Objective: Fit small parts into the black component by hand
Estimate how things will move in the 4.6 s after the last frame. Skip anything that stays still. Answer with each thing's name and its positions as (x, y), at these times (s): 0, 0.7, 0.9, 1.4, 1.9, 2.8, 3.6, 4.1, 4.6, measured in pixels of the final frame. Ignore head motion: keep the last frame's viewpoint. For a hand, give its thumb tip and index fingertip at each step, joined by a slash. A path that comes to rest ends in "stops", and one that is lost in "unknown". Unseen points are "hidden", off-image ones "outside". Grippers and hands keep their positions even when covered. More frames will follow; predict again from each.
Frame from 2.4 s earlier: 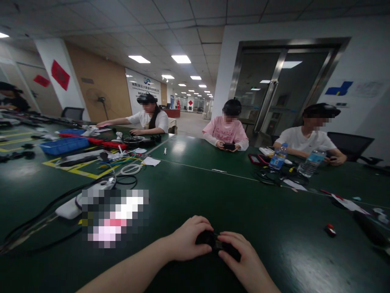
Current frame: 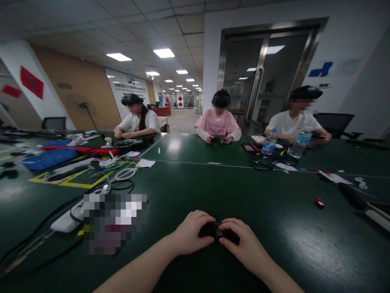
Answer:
small silver and black part: (219, 232) (219, 231) (219, 231) (220, 231) (219, 233) (246, 213) (240, 217) (223, 230) (221, 230)
left hand: (211, 242)/(216, 223) (168, 197)/(160, 187) (169, 195)/(160, 187) (174, 193)/(166, 184) (215, 250)/(217, 221) (212, 241)/(217, 223) stops
right hand: (222, 239)/(218, 231) (222, 237)/(218, 229) (222, 237)/(219, 229) (222, 237)/(218, 229) (222, 240)/(218, 232) (244, 218)/(243, 210) (239, 223)/(237, 213) (226, 235)/(221, 227) (223, 236)/(219, 228)

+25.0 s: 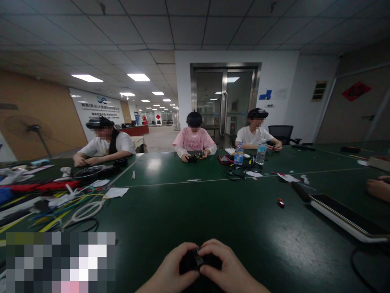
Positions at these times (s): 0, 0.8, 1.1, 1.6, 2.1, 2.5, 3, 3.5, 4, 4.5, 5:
small silver and black part: (200, 260) (200, 261) (200, 260) (200, 261) (200, 261) (200, 261) (199, 262) (200, 261) (200, 262) (213, 240) (222, 230)
right hand: (203, 272)/(197, 257) (202, 271)/(196, 257) (203, 270)/(196, 257) (203, 273)/(196, 259) (203, 272)/(197, 258) (204, 272)/(197, 259) (203, 273)/(197, 258) (204, 274)/(198, 258) (203, 273)/(196, 259) (213, 245)/(210, 238) (221, 236)/(219, 224)

